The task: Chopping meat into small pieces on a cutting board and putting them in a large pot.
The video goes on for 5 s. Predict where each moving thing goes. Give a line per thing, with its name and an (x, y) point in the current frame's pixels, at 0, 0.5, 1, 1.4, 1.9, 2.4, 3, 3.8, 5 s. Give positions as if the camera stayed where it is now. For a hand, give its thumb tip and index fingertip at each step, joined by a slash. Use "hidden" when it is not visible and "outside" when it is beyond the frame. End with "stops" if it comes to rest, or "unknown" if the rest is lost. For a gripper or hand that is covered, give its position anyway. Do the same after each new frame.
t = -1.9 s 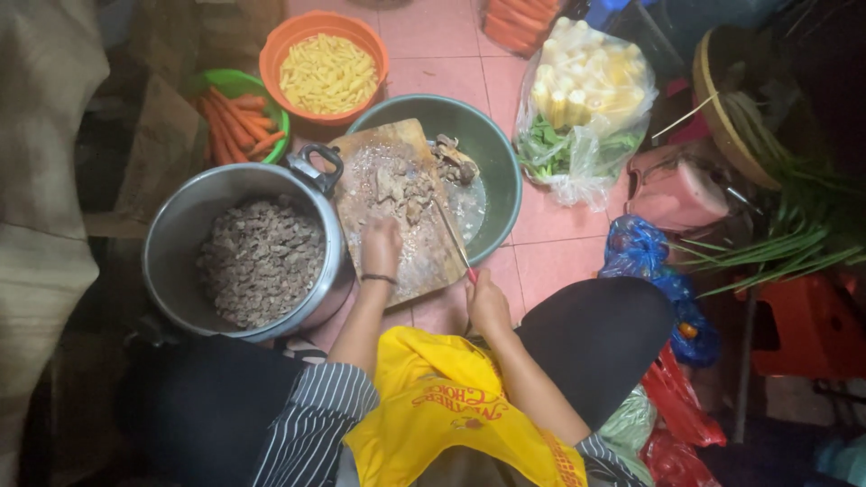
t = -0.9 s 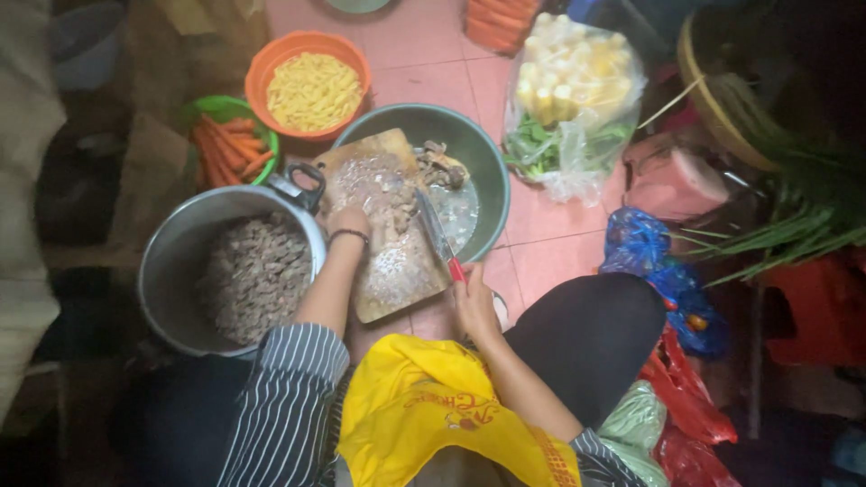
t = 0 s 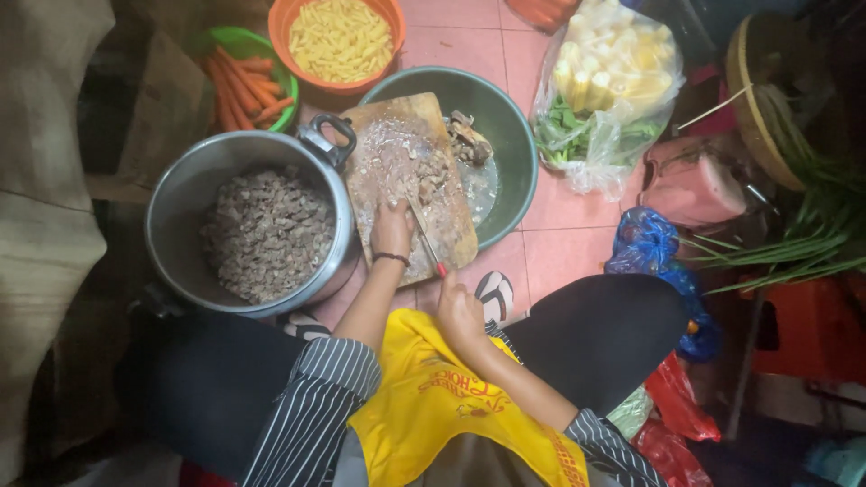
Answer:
red-handled kitchen knife: (429, 243) (420, 222) (423, 230) (423, 229) (411, 210) (410, 209) (423, 243) (425, 244) (427, 252)
right hand: (450, 293)/(452, 282) (434, 264)/(437, 258) (433, 275)/(444, 266) (435, 266)/(442, 259) (428, 242)/(432, 249) (430, 251)/(436, 251) (438, 290)/(448, 277) stops

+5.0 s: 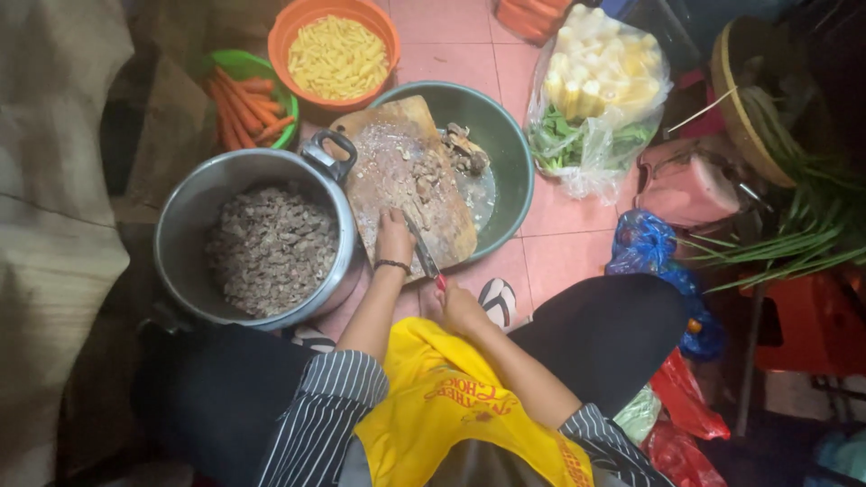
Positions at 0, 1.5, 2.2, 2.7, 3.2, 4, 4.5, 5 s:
red-handled kitchen knife: (428, 261) (461, 257) (441, 259) (429, 230) (421, 233) (428, 258) (427, 260) (427, 252)
left hand: (407, 235)/(396, 213) (418, 227)/(419, 216) (418, 244)/(410, 223) (414, 243)/(409, 223) (416, 244)/(408, 223) (410, 254)/(406, 233) (413, 247)/(407, 228) (412, 240)/(404, 225)
right hand: (437, 296)/(446, 288) (471, 296)/(482, 295) (460, 297)/(466, 292) (444, 263)/(454, 259) (436, 264)/(442, 263) (441, 295)/(452, 286) stops

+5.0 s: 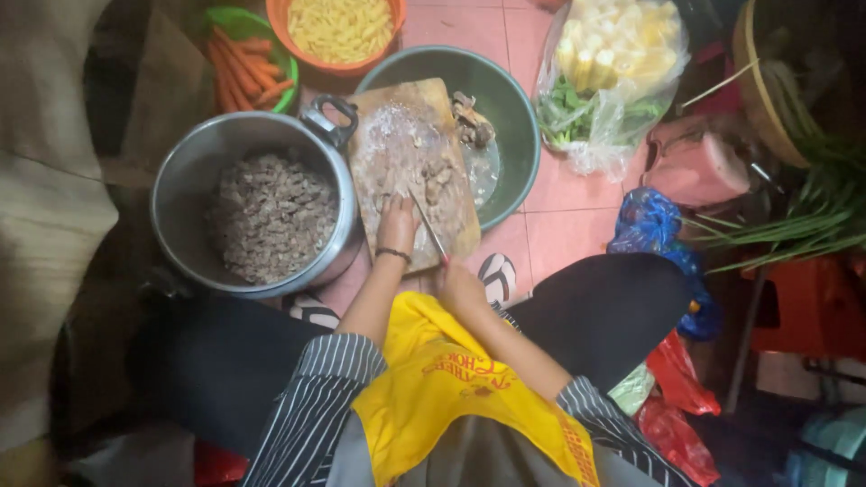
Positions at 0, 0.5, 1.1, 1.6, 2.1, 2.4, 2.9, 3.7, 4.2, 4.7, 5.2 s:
red-handled kitchen knife: (433, 235) (438, 238) (419, 213) (424, 220) (430, 239) (413, 219) (426, 223) (432, 240) stops
left hand: (418, 223)/(410, 207) (415, 228)/(416, 208) (412, 226)/(410, 209) (417, 229)/(413, 211) (410, 223)/(408, 208) (409, 224)/(403, 212) (411, 230)/(401, 209) (396, 217)/(395, 207) (395, 216)/(393, 207) (412, 224)/(409, 212) (416, 222)/(413, 210)
right hand: (442, 276)/(451, 271) (444, 280)/(456, 273) (433, 241)/(435, 245) (437, 254)/(445, 251) (441, 286)/(452, 278) (424, 252)/(434, 244) (439, 254)/(449, 251) (446, 281)/(455, 275) stops

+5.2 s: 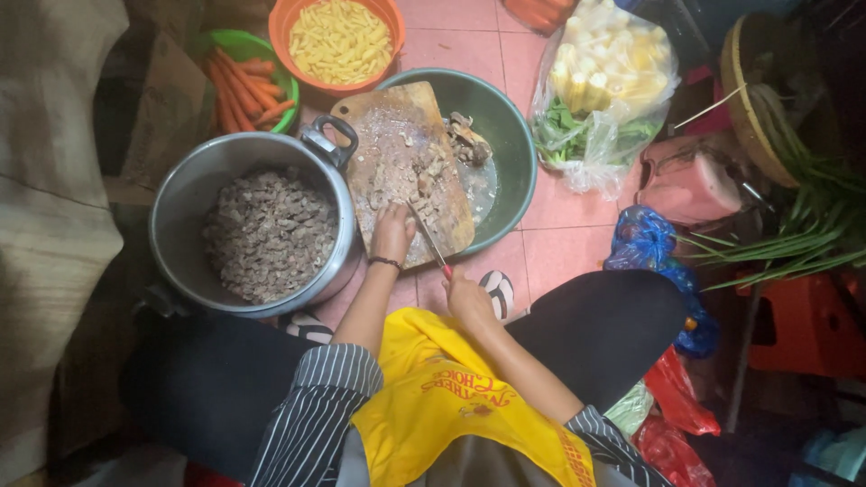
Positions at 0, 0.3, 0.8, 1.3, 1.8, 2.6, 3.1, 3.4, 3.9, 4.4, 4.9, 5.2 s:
red-handled kitchen knife: (432, 243) (425, 230) (426, 241) (427, 244) (413, 230) (500, 212) (497, 207) (495, 210) (463, 239) (462, 254) (461, 259) (466, 245)
pieces of cooked meat: (405, 192) (405, 190) (402, 190) (405, 188) (402, 186) (418, 174) (426, 171) (435, 178) (416, 184) (414, 190) (434, 182) (434, 182)
left hand: (411, 225)/(408, 213) (404, 225)/(406, 213) (399, 217)/(397, 213) (390, 221)/(394, 214) (392, 216)/(393, 216) (441, 196)/(424, 185) (426, 182)/(424, 173) (345, 141)/(342, 139) (423, 207)/(409, 192) (411, 219)/(411, 210) (402, 192)/(393, 178) (403, 210)/(407, 207)
right hand: (445, 280)/(457, 278) (441, 268)/(449, 263) (440, 284)/(448, 274) (443, 279)/(454, 275) (429, 269)/(436, 259) (510, 249)/(519, 247) (508, 245)/(518, 242) (509, 247)/(520, 246) (486, 269)/(493, 259) (482, 285)/(489, 280) (482, 291)/(492, 284) (496, 290)/(498, 284)

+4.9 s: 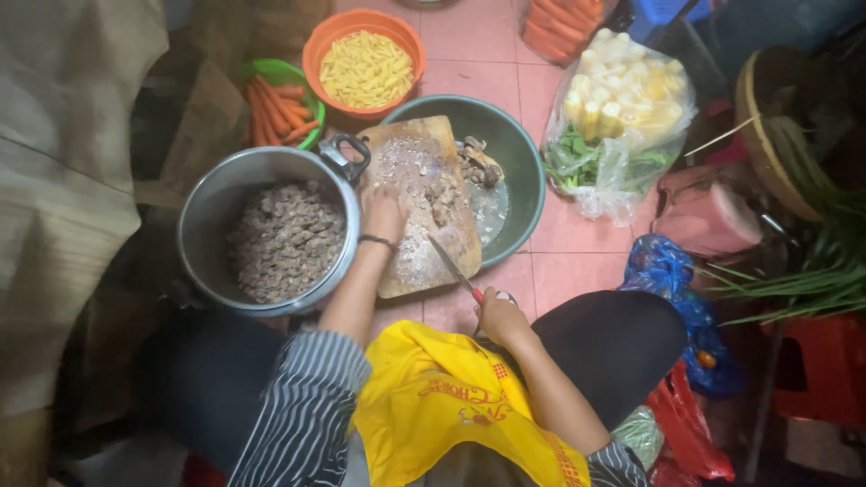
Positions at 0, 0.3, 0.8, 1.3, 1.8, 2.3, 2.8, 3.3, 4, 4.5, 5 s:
red-handled kitchen knife: (460, 275) (464, 261) (452, 267) (450, 269) (439, 254) (444, 262) (420, 252) (430, 253) stops
pieces of cooked meat: (440, 202) (440, 202) (424, 211) stops
left hand: (406, 208)/(398, 195) (409, 226)/(413, 223) (430, 238)/(426, 233) (416, 234)/(415, 229) (422, 233)/(421, 233) (411, 239)/(411, 226) (402, 241)/(404, 243) (410, 237)/(410, 224) (409, 229)/(409, 225) stops
right hand: (479, 307)/(489, 301) (491, 307)/(494, 301) (466, 318)/(477, 310) (455, 321)/(476, 304) (437, 307)/(458, 283) (444, 320)/(469, 295) (431, 287)/(444, 283) (432, 299)/(453, 275) (457, 301)/(461, 282) (453, 290)/(458, 284) (460, 294)/(463, 288)

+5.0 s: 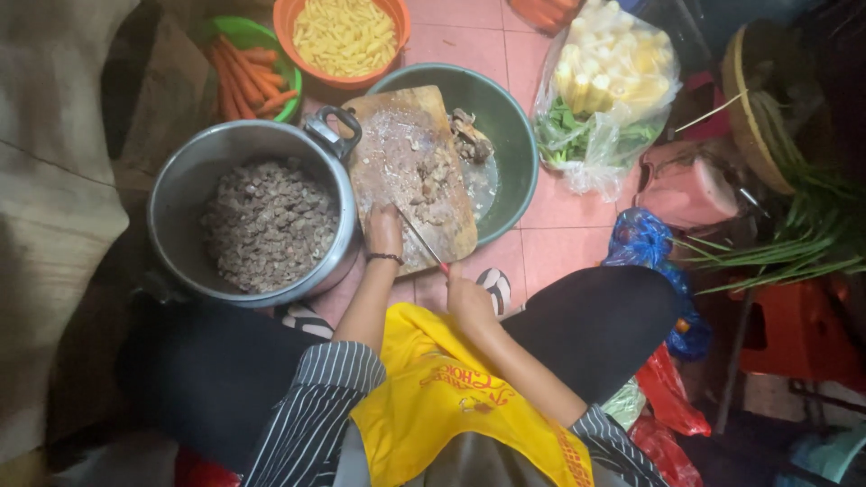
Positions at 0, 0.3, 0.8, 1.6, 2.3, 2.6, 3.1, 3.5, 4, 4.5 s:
red-handled kitchen knife: (426, 243) (409, 228) (458, 239) (482, 220) (470, 219) (467, 214) (468, 217) (459, 216) (461, 215) (479, 216)
pieces of cooked meat: (411, 203) (411, 198) (409, 190) (432, 183) (418, 178) (420, 187) (418, 181) (429, 184) stops
left hand: (394, 217)/(394, 215) (392, 210)/(392, 208) (418, 208)/(403, 194) (388, 172)/(389, 167) (416, 176)/(414, 170) (424, 198)/(424, 177) (404, 166)/(406, 169) (363, 156)/(354, 155) (369, 172)/(363, 177) (401, 168)/(402, 161)
right hand: (454, 284)/(456, 277) (423, 272)/(434, 257) (476, 269)/(469, 294) (480, 262)/(488, 255) (471, 261)/(480, 258) (469, 260)/(479, 257) (470, 260)/(479, 258) (465, 261)/(474, 257) (466, 260)/(475, 254) (478, 255)/(486, 255)

